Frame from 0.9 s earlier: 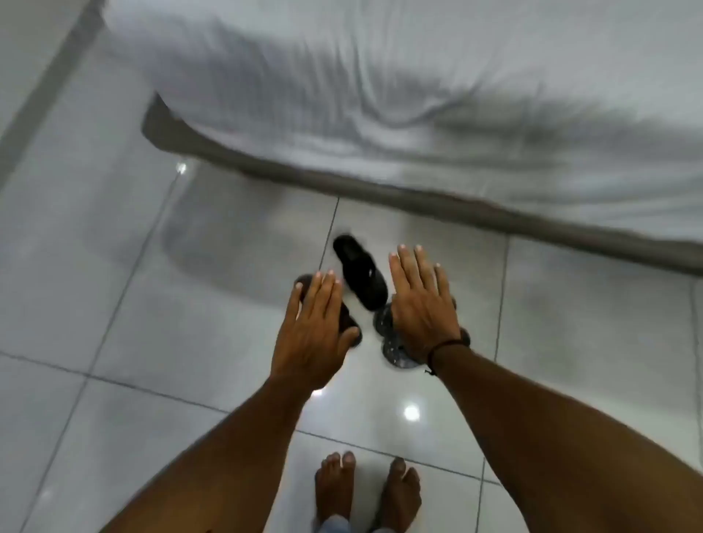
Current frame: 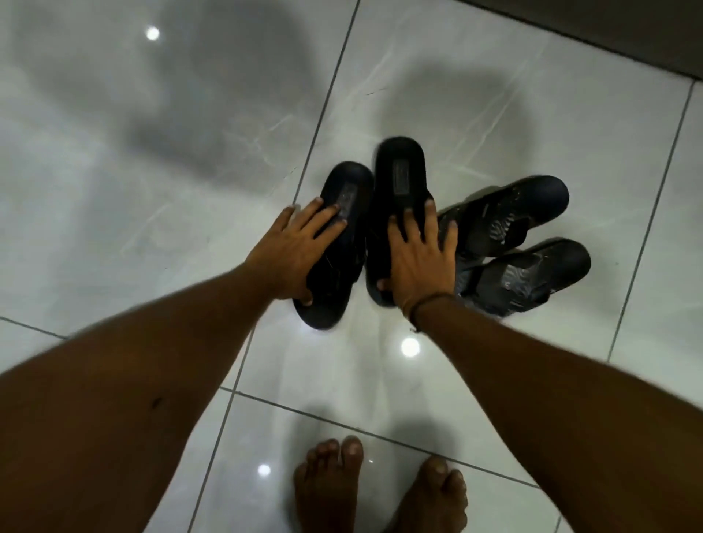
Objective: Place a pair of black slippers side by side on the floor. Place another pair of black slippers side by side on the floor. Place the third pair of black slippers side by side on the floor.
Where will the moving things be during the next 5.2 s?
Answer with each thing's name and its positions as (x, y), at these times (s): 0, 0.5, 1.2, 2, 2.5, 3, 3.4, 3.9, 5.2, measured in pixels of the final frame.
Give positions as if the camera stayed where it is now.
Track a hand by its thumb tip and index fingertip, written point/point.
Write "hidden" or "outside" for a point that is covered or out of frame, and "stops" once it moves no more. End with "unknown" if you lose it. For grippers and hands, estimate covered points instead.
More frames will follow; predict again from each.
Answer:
black slipper with grey label: (335, 244) (338, 230) (333, 218) (333, 218) (333, 218) (326, 232) (226, 203) (202, 193) hidden
black slipper with grey label: (398, 221) (396, 246) (400, 242) (400, 242) (400, 242) (385, 241) (275, 213) (254, 205) (385, 294)
black patterned flip-flop: (502, 219) (502, 219) (502, 219) (520, 294) (523, 294) (523, 281) (523, 281) (523, 281) (637, 331)
black patterned flip-flop: (524, 279) (524, 279) (524, 279) (583, 319) (596, 310) (575, 299) (575, 299) hidden (687, 357)
left hand: (314, 300)/(340, 215) (312, 290)/(343, 202) (495, 302)/(518, 191) (518, 361)/(558, 274) (442, 343)/(449, 225) (313, 297)/(342, 201) (211, 267)/(239, 166) (185, 257)/(217, 153) (635, 390)/(669, 304)
right hand: (379, 277)/(394, 215) (361, 296)/(393, 239) (532, 371)/(573, 278) (561, 378)/(597, 296) (501, 365)/(533, 267) (372, 300)/(394, 214) (264, 270)/(284, 184) (243, 260)/(262, 168) (667, 414)/outside

